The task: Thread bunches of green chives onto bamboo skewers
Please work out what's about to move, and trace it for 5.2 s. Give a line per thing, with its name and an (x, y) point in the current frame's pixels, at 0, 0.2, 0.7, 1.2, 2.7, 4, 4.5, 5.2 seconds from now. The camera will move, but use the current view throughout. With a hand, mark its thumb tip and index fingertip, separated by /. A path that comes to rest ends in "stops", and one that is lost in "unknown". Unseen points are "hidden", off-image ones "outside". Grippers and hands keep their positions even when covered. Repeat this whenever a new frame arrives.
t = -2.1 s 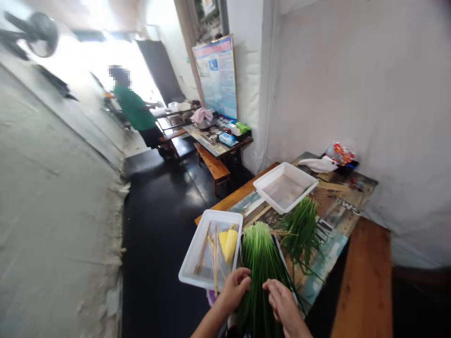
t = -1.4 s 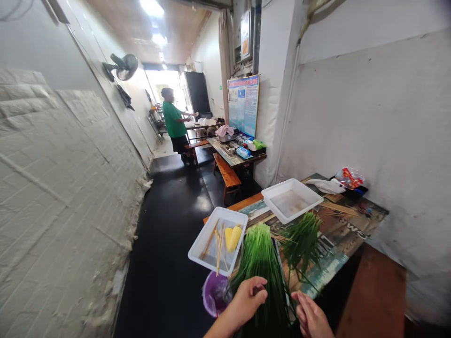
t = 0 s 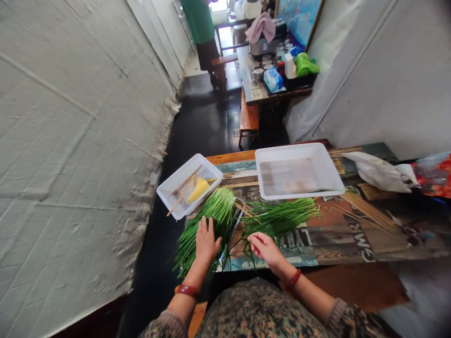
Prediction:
bamboo skewer threaded with green chives: (216, 210) (216, 210) (220, 208) (222, 215) (194, 213) (191, 204) (186, 218) (189, 227)
left hand: (218, 236)/(212, 218) (218, 236)/(212, 218) (224, 206)/(217, 195) (220, 202)/(219, 195) (138, 217)/(173, 209) (146, 200)/(171, 196) (140, 235)/(170, 210) (127, 254)/(167, 235)
right hand: (249, 236)/(249, 241) (253, 234)/(252, 238) (265, 238)/(264, 240) (239, 217)/(238, 218) (171, 206)/(177, 211) (176, 206)/(183, 214) (160, 246)/(178, 258) (167, 263)/(188, 265)

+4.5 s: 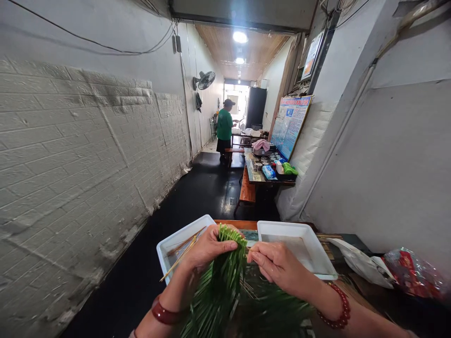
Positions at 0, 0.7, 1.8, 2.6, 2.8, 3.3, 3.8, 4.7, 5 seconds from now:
bamboo skewer threaded with green chives: (227, 260) (227, 271) (228, 269) (233, 268) (233, 267) (238, 271) (239, 276) (245, 282) (246, 287)
left hand: (238, 246)/(241, 240) (236, 253)/(242, 253) (232, 243)/(237, 253) (237, 244)/(236, 262) (237, 242)/(239, 254) (241, 244)/(242, 258) (243, 248)/(250, 252) (243, 255)/(252, 258) (243, 261)/(255, 267)
right hand: (252, 251)/(250, 268) (255, 260)/(253, 277) (257, 262)/(255, 279) (253, 258)/(260, 278) (252, 258)/(259, 272) (253, 254)/(261, 269) (253, 253)/(259, 265) (269, 277)/(271, 275) (273, 286)/(287, 304)

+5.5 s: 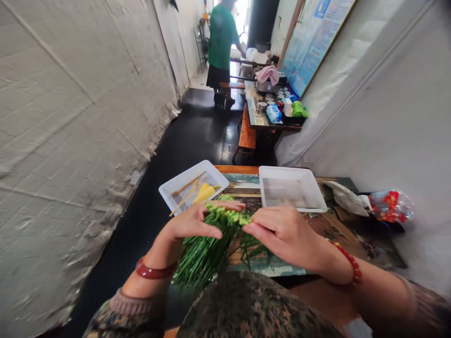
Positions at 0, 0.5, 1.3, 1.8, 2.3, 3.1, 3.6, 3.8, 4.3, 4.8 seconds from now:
bamboo skewer threaded with green chives: (220, 230) (210, 234) (219, 218) (218, 212) stops
thin bamboo skewer: hidden hidden hidden hidden hidden hidden hidden hidden (345, 230) (328, 234)
left hand: (222, 238)/(239, 212) (210, 238)/(213, 232) (230, 217)/(224, 201) (234, 212)/(223, 197) (299, 232)/(296, 224) (293, 229)/(295, 220) (297, 239)/(298, 230) (303, 260)/(306, 254) (284, 242)/(286, 237) (314, 241)/(319, 233)
right hand: (246, 224)/(258, 239) (237, 235)/(236, 243) (266, 230)/(262, 225) (301, 243)/(295, 240) (332, 229)/(325, 224) (330, 225)/(329, 226) (335, 227)/(330, 222) (340, 228)/(333, 222) (345, 237)/(335, 230) (327, 238)/(317, 231)

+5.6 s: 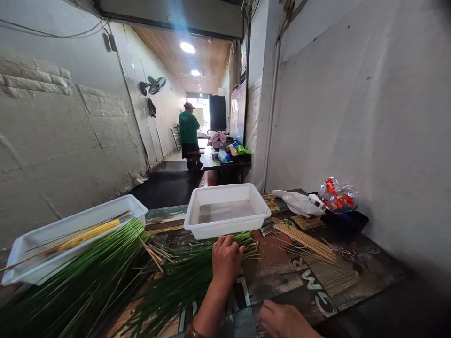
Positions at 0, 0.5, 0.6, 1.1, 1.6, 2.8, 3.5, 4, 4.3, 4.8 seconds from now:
thin bamboo skewer: (282, 256) (289, 258) (282, 262) (278, 274) (282, 278) (281, 283) stops
small bunch of green chive stalks: hidden hidden hidden (210, 263) (210, 261) (219, 262) stops
left hand: (241, 247)/(239, 253) (243, 264)/(244, 260) (242, 263)/(243, 260) (238, 253)/(242, 255) (243, 251)/(245, 255) (249, 253)/(250, 254) (251, 255)/(251, 256) (251, 252)/(250, 253) (251, 252)/(252, 252) (250, 252)/(251, 256)
right hand: (267, 318)/(265, 324) (271, 242)/(265, 243) (265, 244)/(258, 244) (256, 251)/(251, 253) (258, 243)/(255, 246) (259, 248)/(258, 251) (261, 246)/(261, 250) (257, 252)/(256, 253) stops

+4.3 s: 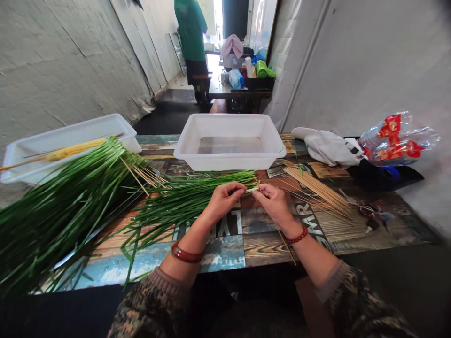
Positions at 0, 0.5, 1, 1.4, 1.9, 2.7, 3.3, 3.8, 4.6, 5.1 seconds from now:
left hand: (245, 192)/(248, 191) (245, 192)/(245, 195) (244, 193)/(244, 197) (250, 195)/(253, 196) (251, 195)/(248, 201) (245, 187)/(243, 192) stops

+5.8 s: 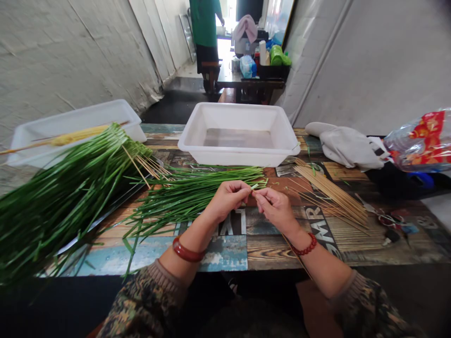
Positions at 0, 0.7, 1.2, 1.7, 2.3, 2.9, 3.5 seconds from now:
left hand: (254, 190)/(250, 197) (252, 187)/(250, 193) (257, 192)/(251, 200) (243, 183)/(247, 181) (244, 187)/(246, 190) (250, 186)/(252, 188) (251, 186)/(253, 188)
right hand: (256, 195)/(253, 200) (255, 196)/(255, 203) (256, 195)/(257, 204) (255, 192)/(256, 194) (256, 191)/(252, 193) (259, 190)/(251, 188) (258, 191)/(250, 188)

